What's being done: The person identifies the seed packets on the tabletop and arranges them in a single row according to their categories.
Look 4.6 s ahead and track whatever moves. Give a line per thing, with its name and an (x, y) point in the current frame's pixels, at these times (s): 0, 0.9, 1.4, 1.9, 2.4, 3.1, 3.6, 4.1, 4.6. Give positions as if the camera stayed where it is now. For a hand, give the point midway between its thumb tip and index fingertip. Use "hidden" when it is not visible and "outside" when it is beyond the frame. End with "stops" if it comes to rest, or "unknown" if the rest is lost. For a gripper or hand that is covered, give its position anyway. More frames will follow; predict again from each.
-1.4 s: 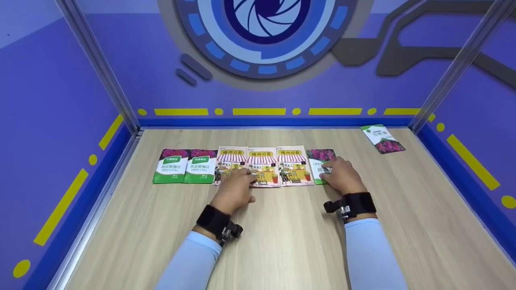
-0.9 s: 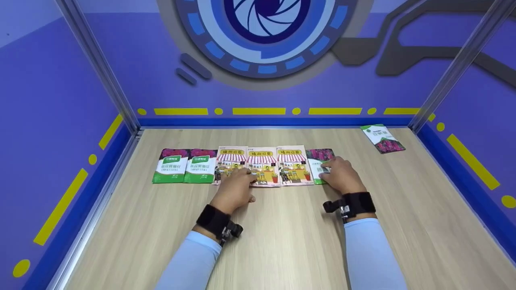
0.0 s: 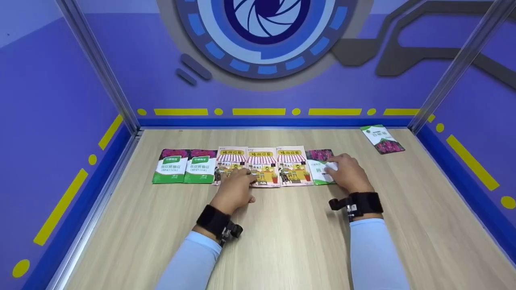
green and white seed packet with purple flowers: (382, 139) (382, 139) (372, 150) (365, 163) (364, 161) (364, 163) (355, 162) (351, 163) (350, 162)
right hand: (330, 167) (366, 160) (372, 170) (380, 174) (356, 173) (363, 177) (357, 173) (352, 174) (351, 172)

